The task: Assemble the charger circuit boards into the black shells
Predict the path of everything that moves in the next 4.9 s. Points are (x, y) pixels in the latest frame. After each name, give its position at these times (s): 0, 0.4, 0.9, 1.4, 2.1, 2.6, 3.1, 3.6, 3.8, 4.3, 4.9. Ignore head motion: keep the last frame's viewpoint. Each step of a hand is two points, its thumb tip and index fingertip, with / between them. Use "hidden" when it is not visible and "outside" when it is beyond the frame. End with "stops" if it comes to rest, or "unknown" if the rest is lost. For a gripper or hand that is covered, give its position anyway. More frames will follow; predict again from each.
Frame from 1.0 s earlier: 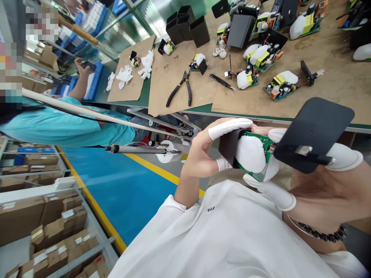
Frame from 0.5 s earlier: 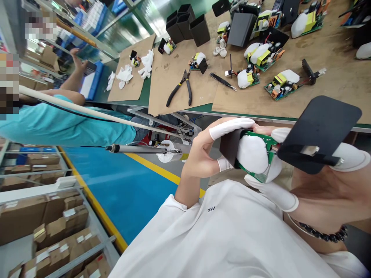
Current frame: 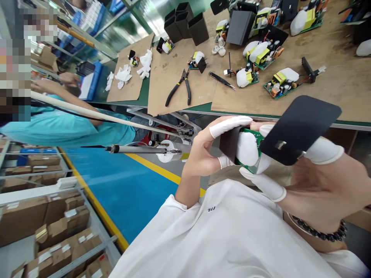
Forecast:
black charger shell: (229, 144) (250, 126) (305, 117) (340, 88) (341, 85) outside outside outside outside outside outside
charger circuit board with plug cap: (249, 150) (253, 118) (303, 119) (345, 82) (342, 92) outside outside outside outside outside outside
charger circuit board with plug cap: hidden hidden hidden hidden hidden outside outside (315, 13) stops
left hand: (242, 165)/(247, 123) (271, 142)/(242, 104) (284, 161)/(313, 101) (326, 113)/(340, 72) (317, 121)/(328, 76) outside outside (350, 118)/(354, 71) (355, 113)/(357, 74) (355, 118)/outside (326, 129)/(339, 73)
right hand: (244, 166)/(247, 152) (254, 153)/(289, 113) (350, 86)/(341, 78) outside/(354, 86) (330, 107)/(352, 79) (348, 110)/outside (348, 109)/outside outside outside outside (352, 105)/(368, 92)

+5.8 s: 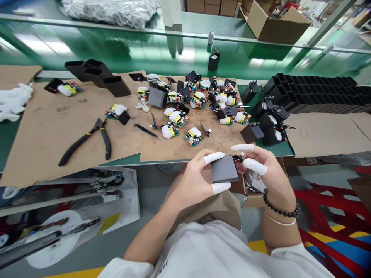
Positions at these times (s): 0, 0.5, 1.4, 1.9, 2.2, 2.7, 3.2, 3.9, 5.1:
black charger shell: (224, 170) (243, 172) hidden (212, 61) (204, 49) (168, 43) stops
charger circuit board with plug cap: (238, 160) (222, 157) (301, 137) hidden hidden hidden hidden hidden hidden
black charger shell: (117, 86) (117, 86) (117, 86) (117, 86) (117, 86) (118, 83) (171, 147) (181, 141) (176, 157)
charger circuit board with plug cap: (194, 136) (194, 136) (194, 136) (194, 136) (194, 136) (194, 136) (194, 136) (195, 132) (208, 130)
left hand: (230, 184)/(226, 155) (224, 174)/(217, 153) (280, 172)/(267, 129) (162, 147)/(154, 133) (160, 146)/(153, 134) (109, 85)/(114, 71) (158, 152)/(177, 155) (184, 152)/(169, 131) (182, 185)/(162, 146)
right hand: (243, 157)/(233, 150) (246, 164)/(239, 148) (264, 166)/(311, 133) (223, 88)/(222, 71) (208, 52)/(212, 50) (209, 87)/(199, 73) (216, 135)/(215, 122) (193, 135)/(203, 118) (206, 127)/(199, 128)

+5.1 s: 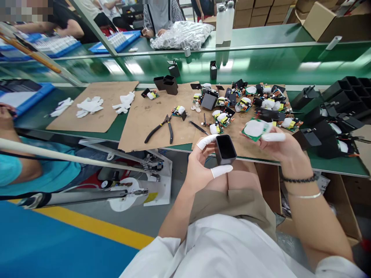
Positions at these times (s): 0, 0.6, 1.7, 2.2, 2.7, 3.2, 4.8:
black charger shell: (225, 149) (237, 164) hidden (232, 165) (229, 161) (230, 162) (233, 168)
charger circuit board with plug cap: (257, 130) (283, 151) (256, 174) (251, 172) (243, 165) (243, 165) (248, 175)
left hand: (236, 168)/(219, 137) (253, 184)/(234, 152) unknown
right hand: (256, 127)/(246, 129) (280, 157)/(262, 145) (242, 182)/(263, 159) (238, 182)/(258, 156) (231, 187)/(261, 152) (239, 182)/(258, 154) (249, 192)/(265, 160)

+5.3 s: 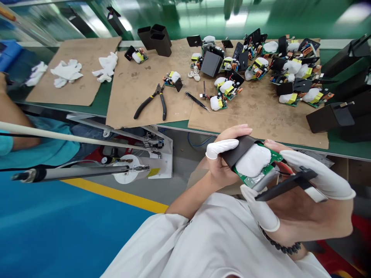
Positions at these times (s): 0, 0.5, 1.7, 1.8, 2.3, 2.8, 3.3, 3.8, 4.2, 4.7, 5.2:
black charger shell: (237, 151) (240, 152) (262, 136) (264, 136) (272, 135) (274, 132) (275, 133) (262, 135) (261, 135) (287, 134) (258, 143)
charger circuit board with plug cap: (254, 160) (252, 158) (271, 115) (269, 117) (273, 118) (272, 117) (296, 114) (274, 117) (272, 118) (309, 118) hidden
left hand: (239, 160)/(237, 147) (249, 166)/(239, 146) (259, 138)/(262, 112) (259, 137)/(262, 112) (263, 139)/(263, 113) (264, 141)/(263, 113) (232, 132)/(227, 113) (247, 133)/(243, 109) (258, 135)/(262, 111) (253, 134)/(251, 112) (270, 141)/(261, 114)

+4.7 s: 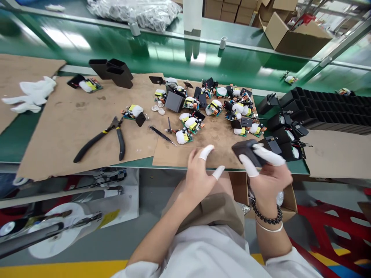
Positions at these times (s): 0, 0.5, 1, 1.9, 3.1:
black charger shell: (246, 151) (223, 170) (219, 186) (214, 198) (120, 51)
charger circuit board with plug cap: (254, 150) hidden hidden (220, 171) hidden
charger circuit board with plug cap: (290, 79) (290, 79) (290, 79) (290, 79) (240, 65)
left hand: (218, 163)/(213, 145) (231, 172)/(220, 150) (238, 182)/(219, 158) (215, 169)/(221, 169) (153, 138)/(166, 135)
right hand: (234, 155)/(242, 147) (229, 164)/(228, 155) (238, 169)/(218, 170) (236, 177)/(228, 164) (232, 55)/(234, 56)

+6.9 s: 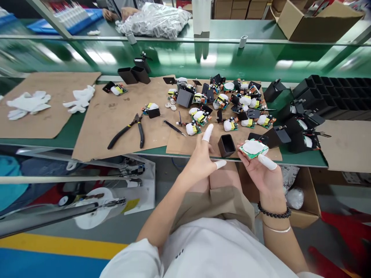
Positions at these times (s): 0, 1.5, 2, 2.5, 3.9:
black charger shell: (227, 145) (249, 172) (246, 170) (243, 173) (232, 168)
charger circuit board with plug cap: (254, 148) (278, 183) (270, 182) (262, 182) (248, 172)
left hand: (224, 162)/(213, 124) (251, 180)/(279, 152) (249, 180)/(278, 155) (252, 182)/(276, 160) (241, 185)/(253, 156)
right hand: (254, 155)/(249, 144) (271, 195)/(286, 156) unknown

